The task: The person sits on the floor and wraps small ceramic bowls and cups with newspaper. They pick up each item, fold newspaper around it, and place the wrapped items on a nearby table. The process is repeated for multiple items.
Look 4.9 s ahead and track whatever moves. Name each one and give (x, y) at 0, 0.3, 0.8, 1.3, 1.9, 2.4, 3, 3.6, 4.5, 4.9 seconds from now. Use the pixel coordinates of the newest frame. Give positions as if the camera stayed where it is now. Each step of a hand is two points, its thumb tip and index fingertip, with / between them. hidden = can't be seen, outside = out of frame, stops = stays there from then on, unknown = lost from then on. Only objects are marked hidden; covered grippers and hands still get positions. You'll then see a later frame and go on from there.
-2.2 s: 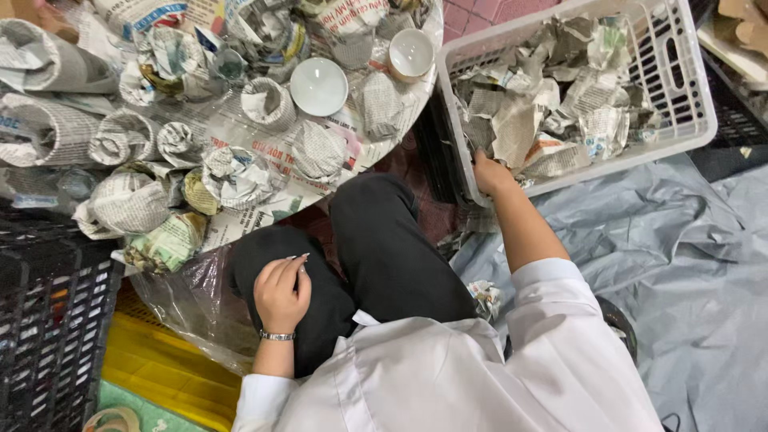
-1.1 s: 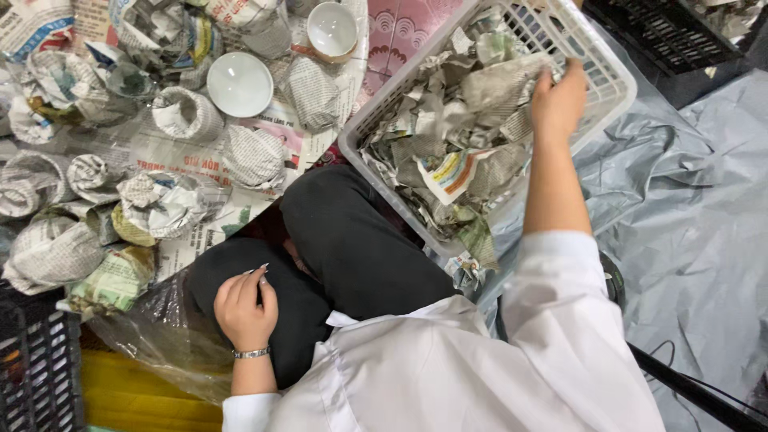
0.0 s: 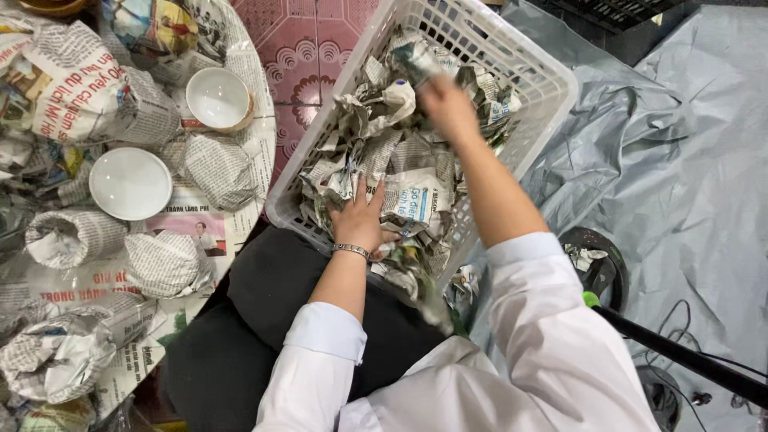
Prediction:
newspaper sheet with green colour photo: hidden hidden hidden hidden (407, 139) (378, 178) (262, 299) (316, 295) (390, 290) (300, 328)
left hand: (393, 240)/(381, 180) (376, 210)/(385, 180) (390, 221)/(380, 179) (411, 183)/(386, 157) (371, 162)/(367, 143) (371, 182)/(366, 177) (404, 205)/(386, 172) (413, 197)/(394, 159) (402, 364)/(402, 346) (294, 406)/(286, 402)
right hand: (418, 91)/(421, 83) (411, 124)/(424, 95) (460, 112)/(499, 83) (440, 80)/(438, 80) (402, 167)/(391, 152) (420, 121)/(426, 85) (413, 103)/(413, 126) (424, 79)/(435, 75) (397, 303)/(402, 269) (315, 416)/(289, 374)

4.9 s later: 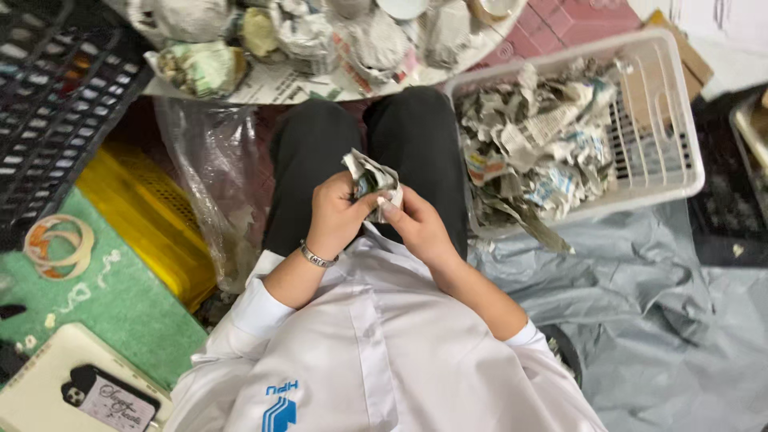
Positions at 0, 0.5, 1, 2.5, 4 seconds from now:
newspaper sheet with green colour photo: (373, 184) (385, 177) (360, 188) (387, 193) (359, 207)
left hand: (381, 189)/(369, 188) (331, 192)/(324, 179) (357, 210)/(340, 179) (332, 227)/(322, 205) (339, 230)/(310, 183)
right hand: (383, 210)/(380, 179) (433, 184)/(408, 165) (387, 210)/(373, 183) (427, 162)/(406, 142) (380, 185)/(363, 156)

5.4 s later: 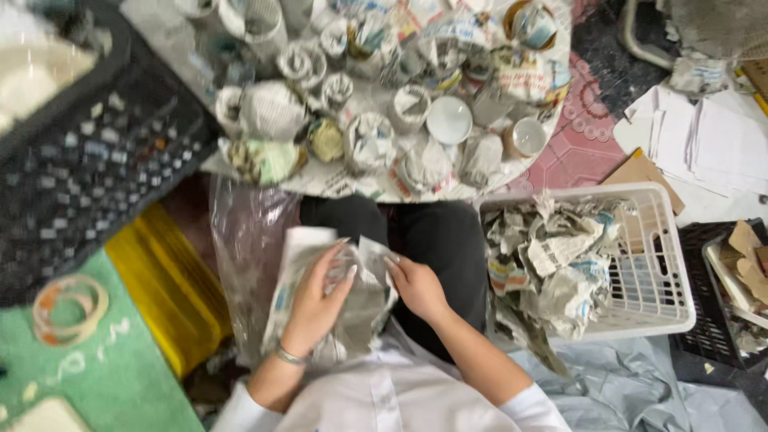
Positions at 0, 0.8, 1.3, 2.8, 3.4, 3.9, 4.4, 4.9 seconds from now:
newspaper sheet with green colour photo: (336, 294) (338, 278) (339, 273) (379, 273) (356, 269) (341, 268) (341, 276) (339, 277)
small white ceramic dish with red motif: hidden outside outside (375, 281) (357, 276) (350, 283) (354, 274) hidden
left hand: (357, 281)/(346, 245) (350, 278)/(347, 253) (351, 271)/(355, 247) (379, 317)/(374, 270) (366, 315)/(349, 263) (357, 324)/(340, 275) (365, 311)/(350, 264) (365, 313)/(360, 276)
right hand: (392, 266)/(391, 266) outside (458, 10)/(467, 16) (420, 301)/(430, 267) (424, 273)/(420, 263) (411, 266)/(398, 262) (421, 294)/(385, 274) (404, 292)/(391, 274)

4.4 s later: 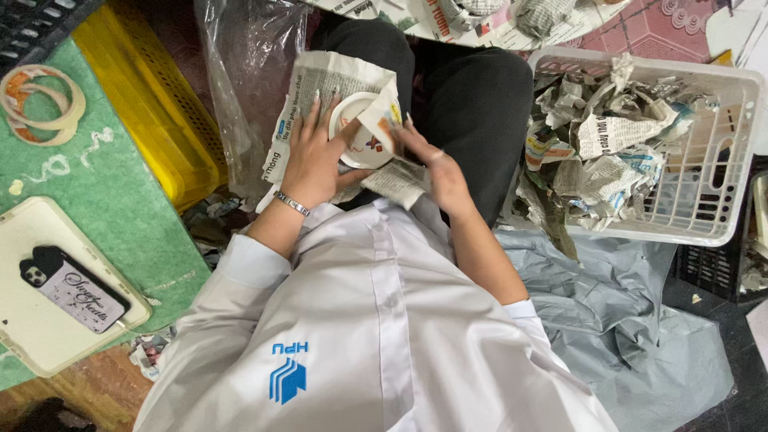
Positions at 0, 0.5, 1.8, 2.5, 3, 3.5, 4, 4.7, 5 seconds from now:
newspaper sheet with green colour photo: (346, 126) (343, 128) (337, 124) (336, 117) (331, 111) (337, 110) (359, 106) (349, 107) (357, 103)
left hand: (369, 175)/(357, 116) (368, 174)/(367, 131) (351, 176)/(354, 129) (355, 137)/(349, 90) (357, 137)/(350, 90) (331, 188)/(343, 161) (354, 142)/(362, 136) (298, 109)/(265, 61) (339, 154)/(319, 105)
right hand: (435, 154)/(397, 131) (416, 155)/(404, 130) (376, 120)/(400, 88) (386, 149)/(383, 133) (373, 125)/(395, 85) (374, 124)/(368, 99) (378, 138)/(368, 110) (359, 166)/(352, 134) (363, 163)/(356, 132)

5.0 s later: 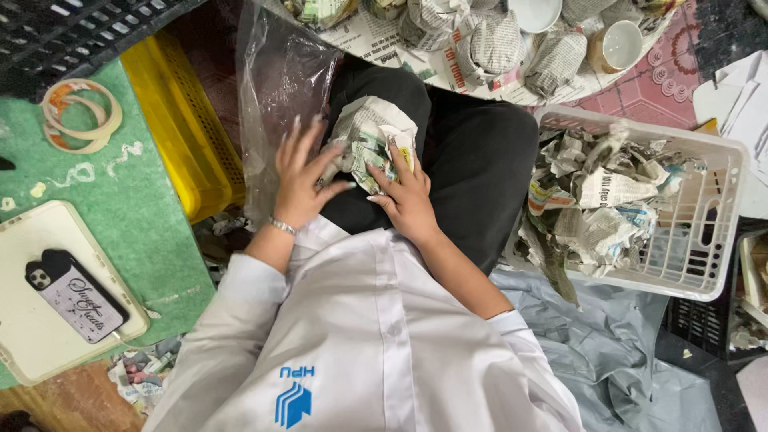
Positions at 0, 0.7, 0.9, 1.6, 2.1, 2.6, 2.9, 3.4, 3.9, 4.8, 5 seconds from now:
newspaper sheet with green colour photo: (372, 144) (362, 145) (364, 142) (381, 157) (383, 160) (384, 170) (381, 172) (386, 185) (375, 183) (399, 174) (406, 171)
left hand: (351, 188)/(337, 143) (328, 176)/(321, 147) (348, 167)/(345, 157) (376, 213)/(382, 155) (378, 206)/(394, 181) (379, 209)/(391, 189) (381, 209)/(383, 187) (382, 215)/(372, 188) (378, 214)/(363, 175) (412, 185)/(391, 167) (406, 160)/(385, 163)
right hand: (372, 199)/(369, 170) (371, 200)/(366, 175) (370, 199)/(365, 175) (377, 206)/(376, 188) (388, 149)/(395, 134) (394, 161)/(385, 139) (391, 185)/(384, 150) (380, 215)/(373, 160) (383, 207)/(369, 171) (391, 196)/(389, 170) (401, 183)/(400, 140)

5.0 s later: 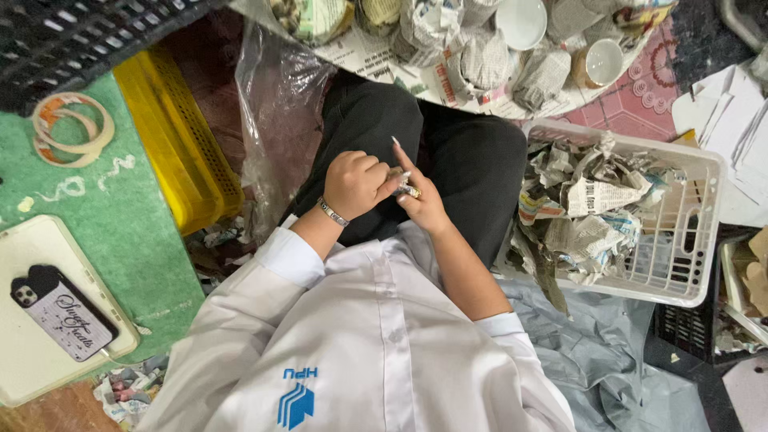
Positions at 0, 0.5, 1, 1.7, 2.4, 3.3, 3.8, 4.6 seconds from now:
pile of crumpled newspaper scraps: (586, 212) (586, 212) (586, 212) (586, 212) (586, 212) (586, 212) (586, 212) (569, 231)
newspaper sheet with green colour photo: (400, 184) (391, 168) (388, 163) (394, 156) (408, 166) (433, 21) stops
left hand: (399, 174)/(379, 176) (379, 137)/(374, 156) (372, 131)/(364, 150) (376, 131)/(381, 113) (389, 131)/(416, 131) (392, 150)/(394, 129) (387, 151)/(390, 135) (365, 162)/(372, 149)
right hand: (394, 195)/(393, 153) (412, 152)/(388, 153) (409, 147)/(397, 170) (420, 138)/(401, 140) (439, 143)/(418, 142) outside (451, 1)/outside (525, 222)/(547, 214)

